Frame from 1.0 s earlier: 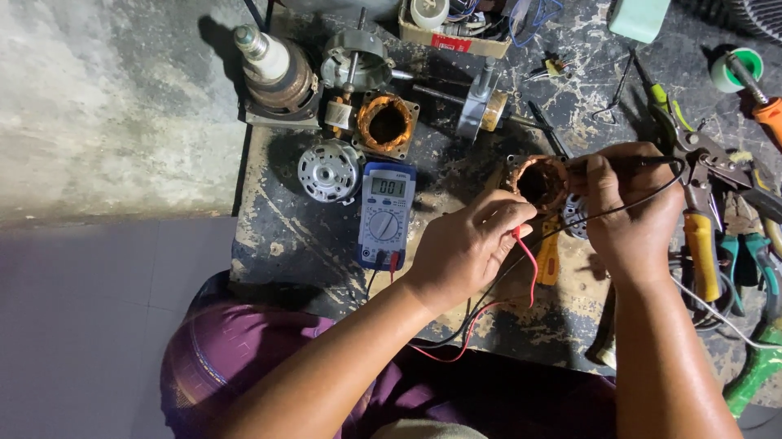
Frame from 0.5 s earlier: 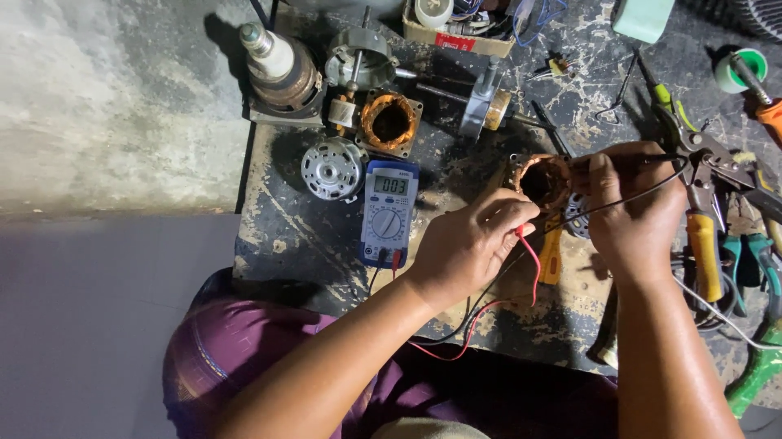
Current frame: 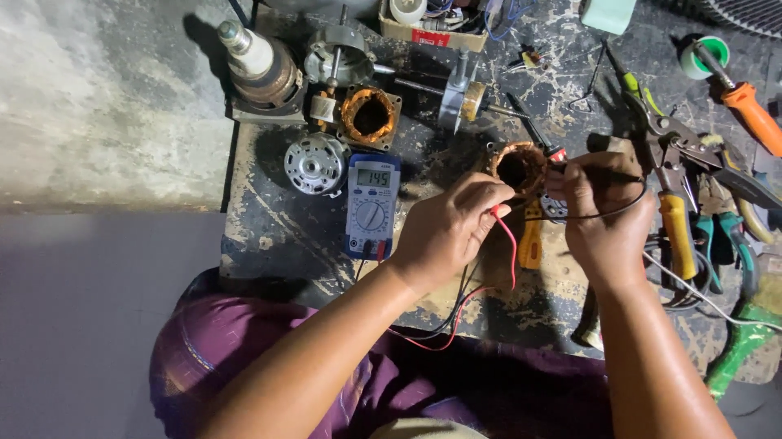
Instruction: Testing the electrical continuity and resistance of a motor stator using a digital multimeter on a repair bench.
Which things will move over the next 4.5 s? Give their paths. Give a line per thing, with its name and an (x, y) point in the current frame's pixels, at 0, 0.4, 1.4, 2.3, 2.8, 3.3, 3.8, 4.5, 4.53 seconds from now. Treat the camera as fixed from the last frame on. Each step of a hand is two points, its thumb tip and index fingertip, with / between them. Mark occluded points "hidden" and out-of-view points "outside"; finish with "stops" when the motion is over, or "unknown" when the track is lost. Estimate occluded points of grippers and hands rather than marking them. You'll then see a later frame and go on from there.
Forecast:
black multimeter probe: (601, 174) (582, 203) (572, 215) (555, 227) (550, 231) (536, 231) stops
right hand: (572, 171)/(572, 171) (560, 202)/(565, 191) (554, 204)/(553, 197) (542, 209)/(539, 204) (535, 215)/(533, 209) (513, 216)/(515, 209) stops

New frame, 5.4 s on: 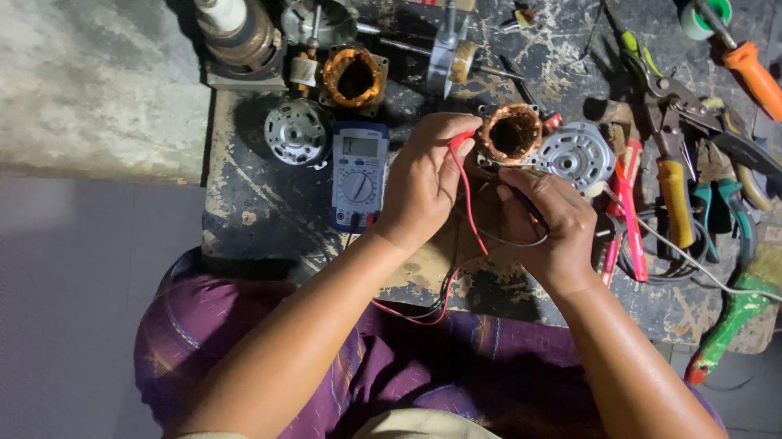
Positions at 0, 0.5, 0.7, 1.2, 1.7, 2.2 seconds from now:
red multimeter probe: (461, 139) (465, 127) stops

